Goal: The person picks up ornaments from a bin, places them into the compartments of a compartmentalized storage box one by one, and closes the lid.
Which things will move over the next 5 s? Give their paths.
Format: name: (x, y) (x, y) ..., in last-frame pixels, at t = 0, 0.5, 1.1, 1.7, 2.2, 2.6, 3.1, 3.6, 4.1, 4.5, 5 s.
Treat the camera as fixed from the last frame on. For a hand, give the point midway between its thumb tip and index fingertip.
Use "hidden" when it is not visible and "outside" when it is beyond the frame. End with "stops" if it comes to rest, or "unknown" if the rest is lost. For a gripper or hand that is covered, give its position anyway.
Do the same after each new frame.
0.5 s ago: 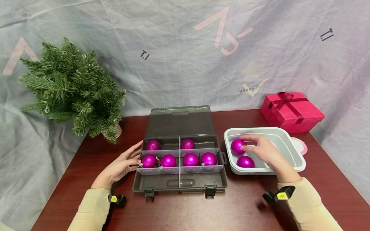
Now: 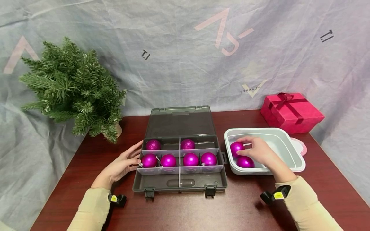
magenta ball ornament: (237, 150) (235, 138) (210, 141) (168, 168) (160, 178) stops
right hand: (238, 147) (240, 136) (213, 141) (171, 166) (161, 176) (160, 177) (163, 175) (194, 160) (232, 144) (242, 152) (244, 159)

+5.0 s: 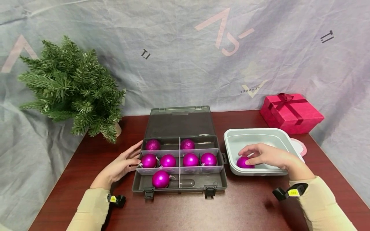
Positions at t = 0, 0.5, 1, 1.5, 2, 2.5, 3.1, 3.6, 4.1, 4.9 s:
magenta ball ornament: (245, 163) (244, 161) (239, 145) (220, 152) (202, 170) (197, 176) (194, 178) (199, 178) stops
left hand: (143, 151) (143, 151) (143, 151) (143, 151) (143, 151) (143, 151) (143, 151) (142, 148) (140, 124) (146, 118)
right hand: (244, 160) (246, 158) (243, 143) (226, 149) (205, 166) (198, 173) (197, 177) (202, 166) (216, 115) (221, 112)

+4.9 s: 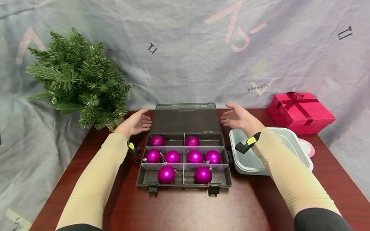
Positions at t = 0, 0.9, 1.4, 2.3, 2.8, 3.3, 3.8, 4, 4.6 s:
translucent gray storage box lid: (185, 119) (185, 112) (185, 107) (183, 113) (183, 122) (183, 137) (184, 151) (184, 155) (184, 158)
left hand: (151, 114) (148, 110) (145, 106) (138, 109) (136, 120) (132, 138) (135, 159) (137, 165) (141, 173)
right hand: (227, 110) (224, 108) (226, 102) (232, 104) (236, 117) (237, 139) (236, 163) (234, 172) (233, 181)

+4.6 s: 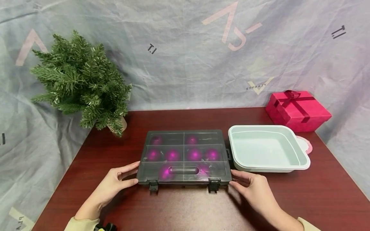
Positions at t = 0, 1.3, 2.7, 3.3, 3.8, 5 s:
left hand: (142, 171) (144, 170) (204, 190) (203, 188) stops
right hand: (232, 178) (231, 177) (232, 175) (229, 187) (219, 190) (215, 181)

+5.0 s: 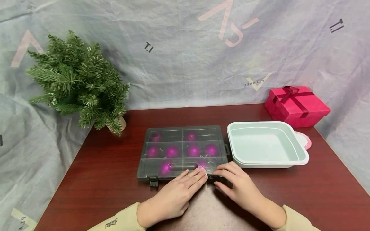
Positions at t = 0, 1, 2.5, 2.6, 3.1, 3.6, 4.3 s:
right hand: (214, 178) (215, 177) (215, 177) (212, 177) (173, 197) (161, 192) (158, 193)

